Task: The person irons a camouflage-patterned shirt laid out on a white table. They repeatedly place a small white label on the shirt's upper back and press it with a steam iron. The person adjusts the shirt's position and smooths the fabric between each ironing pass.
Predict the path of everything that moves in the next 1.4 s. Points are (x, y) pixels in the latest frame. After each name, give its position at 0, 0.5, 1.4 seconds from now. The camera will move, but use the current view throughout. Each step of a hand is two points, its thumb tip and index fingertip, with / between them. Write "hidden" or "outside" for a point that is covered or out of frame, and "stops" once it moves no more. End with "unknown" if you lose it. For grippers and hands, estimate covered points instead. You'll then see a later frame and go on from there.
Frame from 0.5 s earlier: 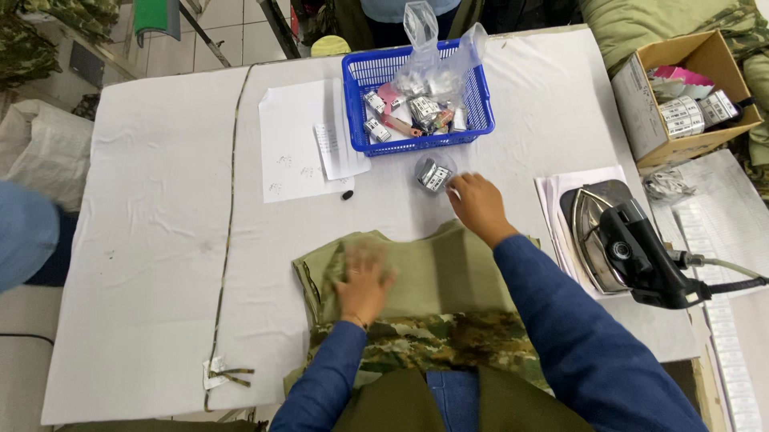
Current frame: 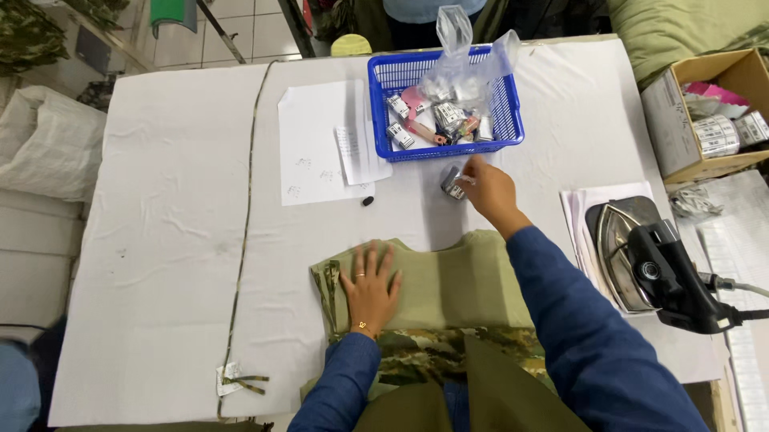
small white printed label: (463, 180) (524, 241) (436, 282)
left hand: (400, 274)/(393, 248) (403, 279)/(388, 252) (425, 286)/(388, 253)
right hand: (459, 183)/(466, 174) (514, 238)/(522, 235) (445, 285)/(467, 276)

